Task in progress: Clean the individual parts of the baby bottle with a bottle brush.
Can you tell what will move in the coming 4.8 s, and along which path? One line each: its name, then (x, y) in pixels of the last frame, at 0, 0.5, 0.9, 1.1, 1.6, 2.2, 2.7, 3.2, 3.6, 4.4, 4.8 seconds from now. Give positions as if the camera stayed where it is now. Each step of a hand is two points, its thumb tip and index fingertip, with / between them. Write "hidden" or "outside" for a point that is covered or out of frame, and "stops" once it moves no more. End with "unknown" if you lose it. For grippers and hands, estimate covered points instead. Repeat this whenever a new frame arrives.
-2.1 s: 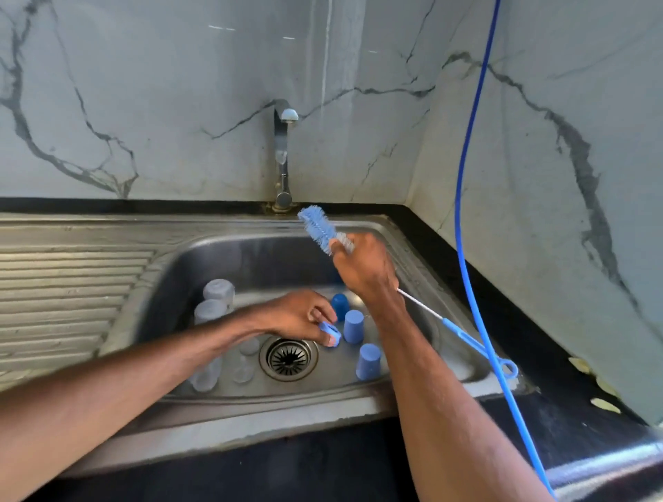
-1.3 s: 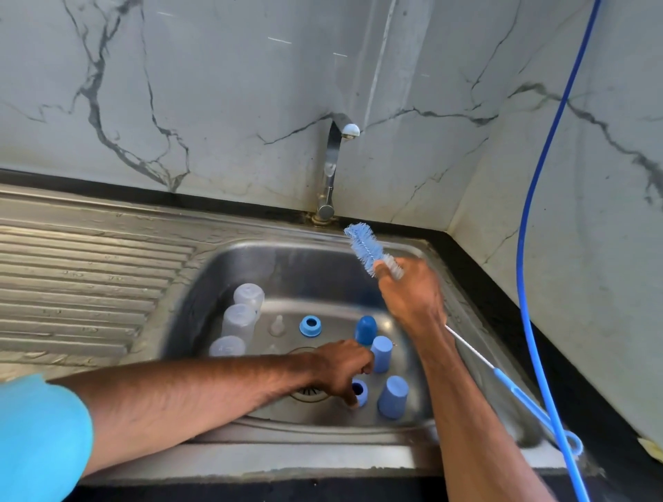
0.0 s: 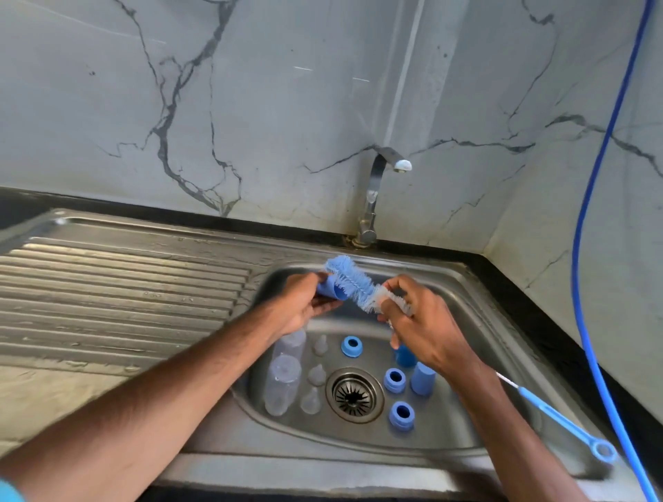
blue and white bottle brush: (375, 297) (373, 306) (380, 310) (376, 299) (387, 291) (369, 303) (377, 300) (396, 298) (399, 303) (401, 296) (390, 293)
light blue bottle cap: (331, 287) (335, 280) (351, 286) (340, 273) (343, 269) (335, 269) (333, 269) (353, 271) (361, 279) (313, 268) (336, 289)
left hand: (328, 283)/(335, 282) (334, 263)/(338, 269) (353, 272)/(357, 270) (339, 261)/(346, 265) (340, 256)/(346, 261) (335, 254)/(341, 254) (331, 258)/(338, 257) (347, 258)/(352, 258) (358, 264)/(362, 262) (300, 249)/(320, 255) (321, 256)/(346, 276)
right hand: (384, 298)/(383, 297) (374, 305)/(376, 296) (385, 310)/(384, 328) (370, 298)/(373, 311) (379, 289)/(380, 296) (363, 301)/(363, 311) (369, 299)/(364, 295) (386, 294)/(382, 300) (388, 298)/(389, 311) (395, 292)/(393, 307) (384, 293)/(386, 310)

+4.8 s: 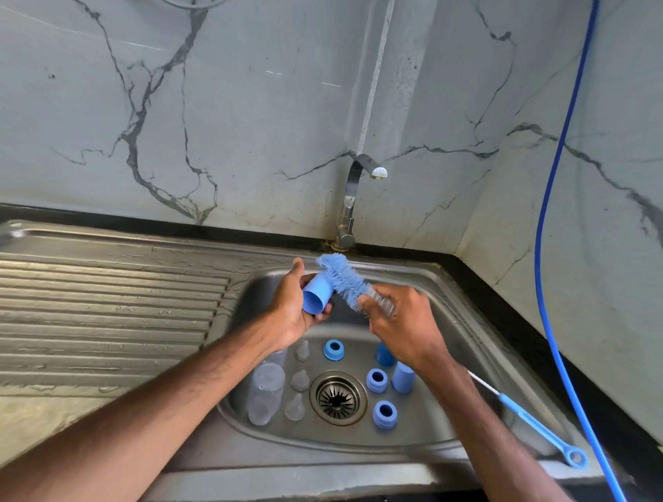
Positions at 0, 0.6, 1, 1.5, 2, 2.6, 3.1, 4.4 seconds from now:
blue and white bottle brush: (370, 296) (366, 291) (350, 298) (356, 294) (372, 292) (367, 293) (361, 292) (359, 289)
light blue bottle cap: (317, 294) (322, 292) (312, 296) (320, 298) (333, 293) (325, 292) (321, 292) (316, 284)
left hand: (301, 262)/(327, 281) (305, 272)/(325, 289) (303, 275)/(330, 284) (309, 271)/(330, 293) (326, 277)/(341, 285) (317, 273)/(337, 288) (304, 283)/(326, 293) (310, 272)/(328, 284)
right hand: (364, 296)/(366, 312) (359, 296)/(362, 307) (344, 299)/(345, 309) (350, 297)/(354, 310) (363, 295)/(368, 308) (357, 296)/(364, 310) (351, 295)/(351, 303) (348, 293)/(347, 294)

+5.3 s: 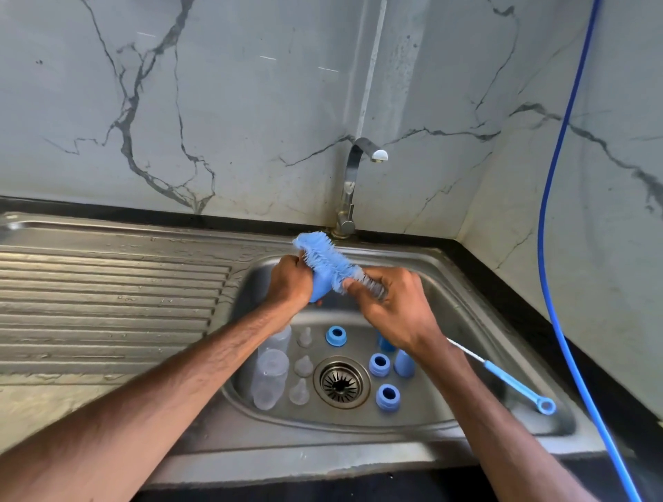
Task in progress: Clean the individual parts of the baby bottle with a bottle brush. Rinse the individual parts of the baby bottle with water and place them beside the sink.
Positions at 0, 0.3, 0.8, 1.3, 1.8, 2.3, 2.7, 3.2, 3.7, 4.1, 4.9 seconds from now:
blue and white bottle brush: (357, 276) (396, 269) (412, 276) (420, 279) (416, 284) (469, 280) (499, 283) (504, 293) stops
light blue bottle cap: (321, 284) (344, 287) (394, 322) (413, 385) stops
small clear baby bottle with blue print: hidden (279, 311) (279, 311) (279, 311) (279, 311) (279, 311) (279, 311) (279, 311) (279, 311) (287, 306) (368, 248)
left hand: (306, 255)/(310, 275) (335, 250)/(351, 298) (413, 339)/(400, 336) (417, 397)/(423, 367) (422, 404)/(423, 359) (379, 335)/(378, 321) (364, 328)/(364, 318) (356, 326)/(357, 322) (272, 284)/(280, 273) (276, 287)/(277, 266) (297, 252)/(314, 226)
right hand: (349, 279)/(361, 302) (391, 271)/(397, 283) (408, 281)/(420, 296) (418, 283)/(430, 298) (414, 291)/(421, 298) (472, 300)/(474, 284) (494, 305)/(493, 288) (469, 293)/(457, 270) (319, 303)/(307, 283) (283, 317)/(279, 292) (366, 250)/(369, 258)

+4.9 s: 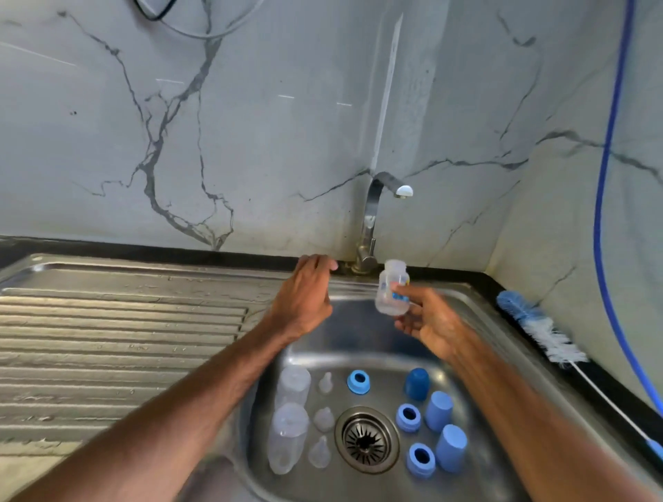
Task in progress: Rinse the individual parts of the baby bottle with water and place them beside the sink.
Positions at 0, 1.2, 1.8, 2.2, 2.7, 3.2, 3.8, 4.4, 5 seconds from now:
small clear baby bottle with blue print: (393, 288) (372, 323) (379, 319) (374, 311) (381, 302) (364, 322) (369, 330) (377, 318) (365, 334)
left hand: (317, 293)/(334, 264) (353, 306)/(356, 298) (347, 298)/(367, 320) (338, 296)/(354, 315) (345, 305)/(357, 317) (351, 297)/(367, 310) (362, 312)/(370, 308) (353, 312)/(361, 318) (351, 305)/(364, 314)
right hand: (391, 290)/(394, 297) (359, 331)/(372, 304) (384, 303)/(363, 333) (364, 327)/(375, 291) (368, 321)/(389, 287) (369, 310)/(360, 330) (363, 325)/(368, 323) (366, 325)/(383, 294) (364, 322)/(369, 324)

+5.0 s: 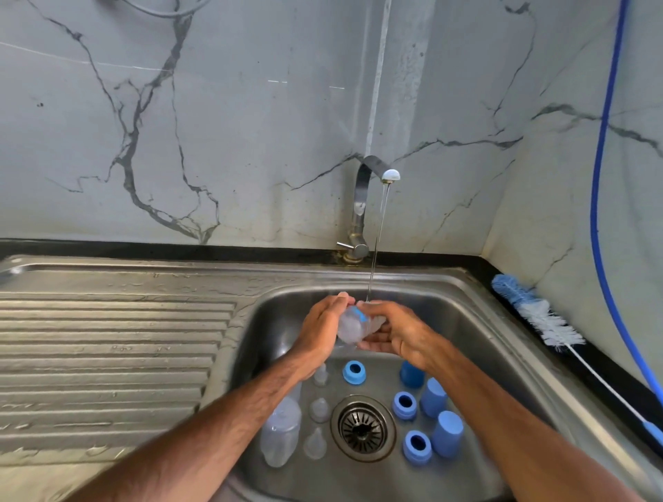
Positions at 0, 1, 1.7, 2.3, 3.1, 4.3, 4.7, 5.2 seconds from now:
small clear baby bottle with blue print: (357, 324) (374, 293) (385, 296) (380, 292) (362, 297) (367, 312) (368, 306) (364, 313)
left hand: (342, 295)/(356, 303) (378, 274)/(372, 268) (385, 284)/(381, 269) (390, 277)/(387, 259) (358, 267)/(357, 280) (347, 284)/(344, 301) (342, 265)/(350, 251) (353, 266)/(360, 228)
right hand: (356, 312)/(362, 313) (391, 293)/(369, 316) (393, 288)/(371, 311) (384, 293)/(366, 306) (370, 276)/(361, 303) (355, 303)/(373, 288) (355, 304)/(368, 278) (366, 303)/(348, 319)

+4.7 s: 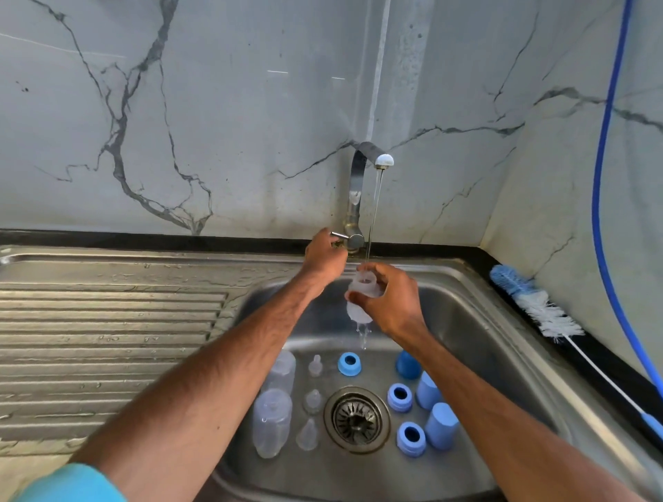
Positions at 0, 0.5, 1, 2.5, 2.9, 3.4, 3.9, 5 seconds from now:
small clear baby bottle with blue print: (363, 297) (358, 304) (349, 294) (127, 252) stops
clear silicone nipple: (316, 365) (316, 365) (316, 365) (316, 365) (316, 365) (316, 365) (313, 364) (359, 277)
left hand: (336, 255)/(345, 241) (347, 256)/(354, 217) (351, 311)/(346, 287) (121, 295)/(98, 267) (125, 293)/(78, 251) (212, 306)/(222, 281) (293, 314)/(305, 307) (328, 247)/(337, 231)
right hand: (348, 295)/(362, 268) (361, 294)/(341, 310) (343, 286)/(321, 307) (104, 257)/(140, 239) (126, 257)/(173, 234) (317, 311)/(301, 309) (315, 366)/(310, 360) (351, 283)/(353, 272)

